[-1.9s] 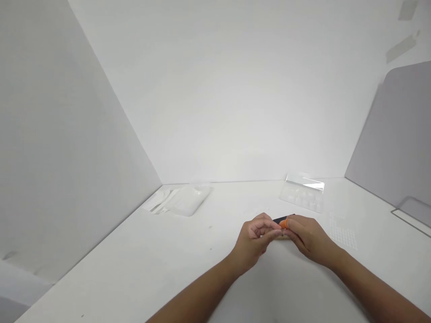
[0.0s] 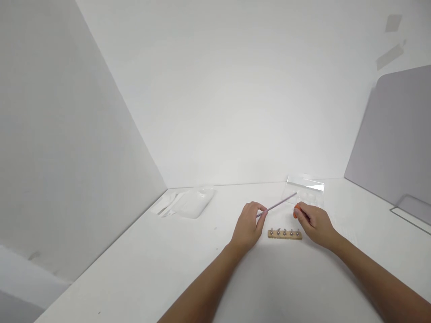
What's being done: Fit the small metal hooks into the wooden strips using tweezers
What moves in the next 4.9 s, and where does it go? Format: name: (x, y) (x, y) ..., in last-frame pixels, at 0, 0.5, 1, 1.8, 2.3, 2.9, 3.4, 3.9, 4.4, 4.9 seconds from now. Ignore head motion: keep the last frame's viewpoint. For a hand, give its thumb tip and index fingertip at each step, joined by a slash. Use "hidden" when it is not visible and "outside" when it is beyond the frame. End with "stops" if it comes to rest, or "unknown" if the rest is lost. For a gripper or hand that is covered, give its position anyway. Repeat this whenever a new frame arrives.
small clear nail tip: hidden (286, 214) hidden hidden hidden (281, 212) (278, 215) (276, 220) (280, 221) (288, 212)
left hand: (265, 212)/(266, 213) (276, 221)/(279, 219) (274, 220)/(276, 228) (273, 220)/(271, 233) (273, 221)/(271, 233) (271, 219)/(273, 207) (279, 215)/(273, 225) (282, 218)/(275, 230) (281, 221)/(276, 230) (273, 219)/(276, 220)
right hand: (297, 209)/(300, 220) (289, 214)/(297, 227) (288, 210)/(294, 221) (286, 207)/(290, 217) (286, 209)/(293, 220) (286, 210)/(286, 217) (282, 216)/(283, 222) (281, 219)/(284, 223) (280, 221)/(291, 234) (290, 215)/(302, 229)

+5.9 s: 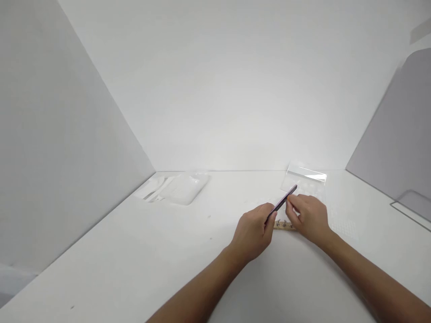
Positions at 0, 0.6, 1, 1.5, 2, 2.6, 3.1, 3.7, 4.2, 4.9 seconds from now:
black nail file: (280, 204) (280, 203) (260, 200) (257, 207) stops
small clear nail tip: hidden hidden hidden (283, 213) (279, 214) (274, 216) (273, 216) (271, 217) stops
left hand: (272, 213)/(270, 223) (273, 214)/(268, 224) (254, 208)/(255, 212) (282, 211)/(282, 211) (281, 212)/(280, 211) (279, 214)/(267, 204) (261, 203)/(258, 203) (260, 205)/(253, 212) (262, 205)/(249, 218) (266, 220)/(270, 221)
right hand: (289, 199)/(297, 213) (290, 200)/(299, 212) (293, 201)/(300, 214) (290, 209)/(299, 223) (285, 212)/(295, 223) (278, 220)/(278, 203) (275, 218)/(281, 205) (270, 220)/(278, 200) (269, 220)/(276, 200) (269, 222)/(272, 204)

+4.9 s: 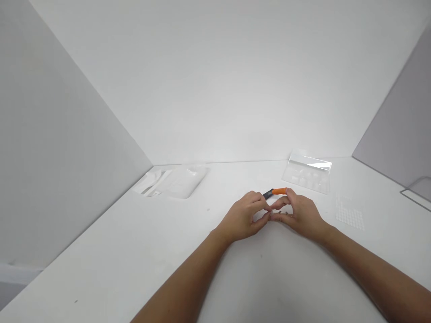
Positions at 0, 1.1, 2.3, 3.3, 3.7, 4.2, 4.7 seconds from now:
small clear nail tip: hidden hidden (314, 203) (294, 207) (288, 215) stops
left hand: (267, 214)/(271, 215) (273, 213)/(272, 221) (271, 213)/(272, 216) (280, 213)/(284, 203) (289, 216)/(290, 216) (284, 217)/(286, 221) (286, 220)/(290, 220)
right hand: (270, 215)/(274, 196) (305, 184)/(309, 170) (318, 204)/(319, 206) (294, 205)/(298, 179) (288, 216)/(290, 190) (286, 213)/(283, 204) (288, 218)/(285, 207)

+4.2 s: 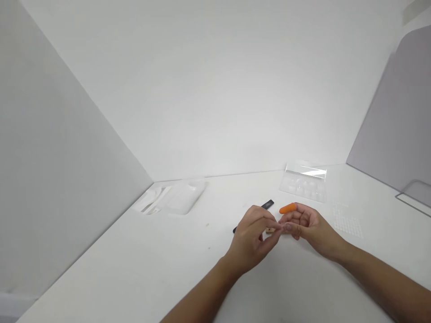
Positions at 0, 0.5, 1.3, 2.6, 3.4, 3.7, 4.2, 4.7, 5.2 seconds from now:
black nail file: (265, 206) (265, 206) (265, 206) (265, 206) (265, 206) (265, 206) (265, 206) (256, 213) (263, 206)
small clear nail tip: (281, 226) (284, 227) (285, 229) (275, 218) (281, 220) (282, 223) (282, 221) (287, 214) (282, 211)
left hand: (280, 228)/(283, 231) (283, 231)/(286, 230) (284, 232)/(288, 232) (272, 222)/(273, 222) (279, 217)/(277, 224) (282, 222)/(281, 228) (278, 220)/(277, 226) (256, 214)/(254, 217) (260, 208)/(259, 209)
right hand: (282, 223)/(280, 214) (285, 228)/(282, 217) (285, 228)/(283, 218) (290, 211)/(290, 207) (285, 222)/(284, 212) (282, 224)/(283, 224) (284, 219)/(287, 225) (289, 212)/(298, 220) (287, 208)/(294, 217)

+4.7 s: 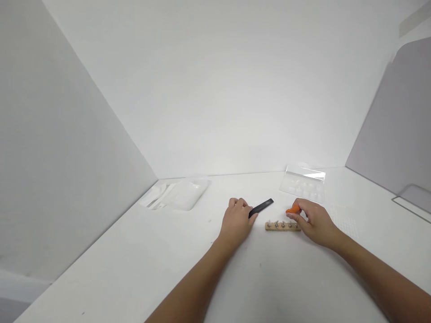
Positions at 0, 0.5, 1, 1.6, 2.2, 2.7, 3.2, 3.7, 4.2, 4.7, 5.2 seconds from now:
black nail file: (257, 210) (264, 203) (267, 207) (271, 211) (274, 209) (274, 206) (275, 203) (275, 206) (273, 206) (270, 206) (271, 211)
wooden strip with metal pegs: (283, 226) (283, 226) (283, 226) (283, 233) (287, 239) stops
small clear nail tip: (286, 213) (281, 210) (279, 208) (279, 207) (279, 207) (280, 199) (280, 198) (282, 203) (283, 204) (284, 202) (284, 199)
left hand: (256, 213)/(254, 215) (260, 206)/(259, 207) (264, 213)/(267, 215) (268, 217)/(271, 219) (273, 216)/(273, 225) (271, 212)/(274, 224) (271, 212)/(274, 220) (269, 214)/(273, 217) (270, 214)/(272, 209) (268, 212)/(269, 203) (273, 215)/(278, 209)
right hand: (288, 210)/(296, 219) (286, 206)/(292, 215) (281, 204)/(284, 209) (282, 219)/(287, 224) (282, 205)/(288, 213) (281, 200)/(286, 208) (281, 199)/(287, 207) (284, 203)/(285, 208) (285, 202)/(286, 205) (288, 199)/(287, 202) (288, 197)/(289, 203)

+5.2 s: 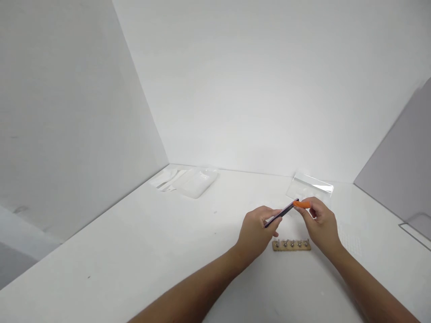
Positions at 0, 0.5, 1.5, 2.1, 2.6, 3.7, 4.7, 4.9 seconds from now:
black nail file: (281, 214) (282, 213) (278, 214) (278, 210) (269, 209) (274, 211) stops
small clear nail tip: (294, 205) (294, 203) (284, 210) (284, 206) (291, 212) (288, 222) (288, 240) (287, 240)
left hand: (280, 218)/(285, 213) (278, 216)/(286, 216) (276, 216)/(284, 216) (275, 214)/(282, 212) (261, 211)/(268, 204) (291, 222)/(281, 222) (286, 245)/(293, 241) (285, 243)/(290, 244)
right hand: (298, 203)/(297, 209) (296, 205)/(298, 214) (290, 205)/(294, 215) (289, 207)/(291, 216) (294, 210)/(297, 216) (290, 232)/(293, 224) (296, 223)/(298, 219) (295, 223)/(298, 218)

